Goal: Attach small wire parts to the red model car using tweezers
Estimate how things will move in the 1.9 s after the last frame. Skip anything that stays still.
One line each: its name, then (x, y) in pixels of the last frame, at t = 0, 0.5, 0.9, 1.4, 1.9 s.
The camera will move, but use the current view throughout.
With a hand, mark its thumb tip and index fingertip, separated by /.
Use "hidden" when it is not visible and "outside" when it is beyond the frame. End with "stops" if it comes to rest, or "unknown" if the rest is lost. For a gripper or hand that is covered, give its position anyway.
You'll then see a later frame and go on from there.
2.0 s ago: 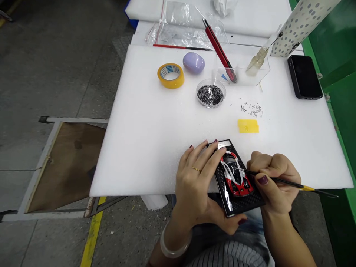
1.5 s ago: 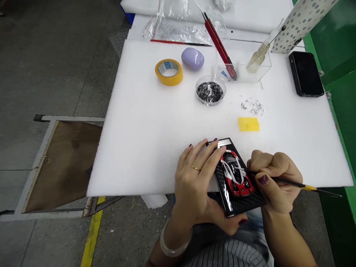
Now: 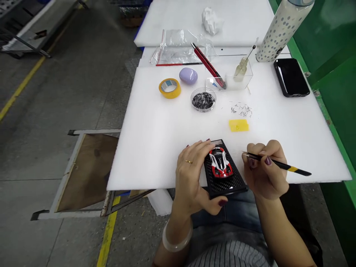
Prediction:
red and white model car on black base: (222, 167) (245, 168) (245, 168) (263, 196) (262, 219)
black tweezers with yellow band: (276, 163) (285, 180) (294, 183) (326, 182) (292, 172)
left hand: (234, 202)/(216, 147) (269, 181)/(239, 152) (279, 211)/(237, 178) (266, 227)/(254, 192) outside/(253, 232)
right hand: (266, 155)/(263, 157) (255, 173)/(265, 171) (262, 177)/(279, 175) (284, 183)/(308, 181) (273, 198)/(282, 178)

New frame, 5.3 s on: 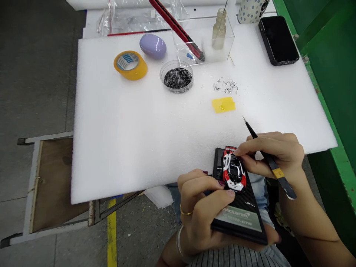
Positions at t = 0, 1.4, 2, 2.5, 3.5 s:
black tweezers with yellow band: (269, 158) (276, 164) (273, 164) (272, 164) (276, 143)
left hand: (283, 240)/(226, 195) (289, 241)/(235, 200) (291, 245)/(235, 200) (287, 247)/(232, 198) (284, 254)/(228, 199)
right hand: (239, 152)/(236, 159) (246, 153)/(240, 158) (245, 153)/(241, 158) (245, 152)/(240, 158) (254, 180)/(259, 149)

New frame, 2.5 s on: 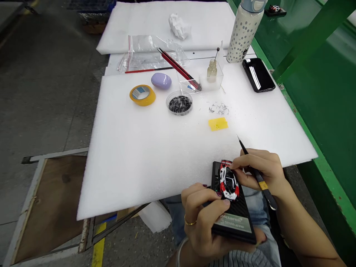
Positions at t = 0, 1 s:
black tweezers with yellow band: (257, 174) (258, 156)
right hand: (235, 165)/(231, 170) (244, 188)/(246, 161)

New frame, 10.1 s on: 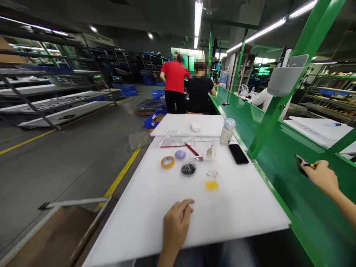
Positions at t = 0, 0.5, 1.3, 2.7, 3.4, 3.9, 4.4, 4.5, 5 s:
red and white model car on black base: (303, 165) (203, 221) (202, 218) (203, 218) (207, 210) stops
black tweezers with yellow band: (313, 165) (211, 229) (229, 166) (237, 166) (225, 155) (221, 156) stops
left hand: (187, 205)/(193, 202) (188, 200)/(188, 198) (188, 206)/(192, 201) (207, 246)/(198, 203) (197, 208)/(202, 201) (202, 205)/(204, 202) stops
right hand: (301, 164)/(312, 165) (205, 239)/(209, 230) (217, 153)/(221, 160) (225, 155)/(226, 159) (225, 148)/(218, 148) (210, 162)/(215, 164) (213, 165)/(218, 166) stops

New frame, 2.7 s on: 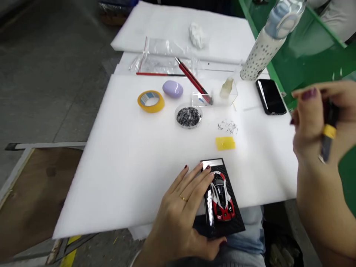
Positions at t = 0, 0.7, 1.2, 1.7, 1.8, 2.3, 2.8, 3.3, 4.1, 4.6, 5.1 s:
red and white model car on black base: (221, 197) (229, 191) (228, 191) (227, 188) (227, 188) (227, 189) (227, 190) (228, 193) (231, 193) (235, 198) (235, 196)
black tweezers with yellow band: (330, 126) (306, 90) (258, 97) (259, 102) (259, 101) (258, 101) (260, 104) (258, 137) (274, 169) (275, 192) (271, 190)
left hand: (227, 237)/(212, 175) (211, 185)/(219, 172) (220, 181)/(221, 173) (224, 181)/(221, 173) (223, 181)/(221, 173) (222, 182)/(221, 173) (223, 181)/(221, 173) (221, 188)/(220, 172) (221, 189)/(222, 173) (218, 188)/(225, 174) (218, 185)/(225, 175)
right hand: (296, 93)/(290, 103) (335, 59)/(272, 74) (234, 108)/(239, 112) (233, 113)/(243, 116) (233, 113)/(243, 116) (233, 113)/(242, 117) (234, 114)/(244, 118) (229, 145)/(236, 145) (257, 166)/(262, 172) (257, 186)/(263, 194) (251, 188)/(259, 194)

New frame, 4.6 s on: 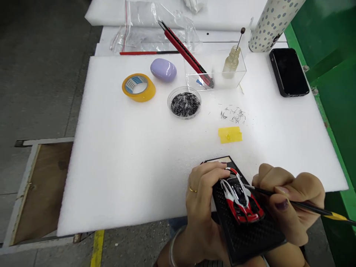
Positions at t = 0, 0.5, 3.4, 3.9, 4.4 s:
black tweezers with yellow band: (298, 204) (292, 200) hidden (292, 197) (294, 194)
left hand: (221, 191)/(229, 175) (221, 188)/(229, 176) (231, 194)/(229, 176) (225, 191)/(227, 176) (213, 187)/(228, 176)
right hand: (272, 195)/(280, 203) (264, 196)/(273, 201) unknown

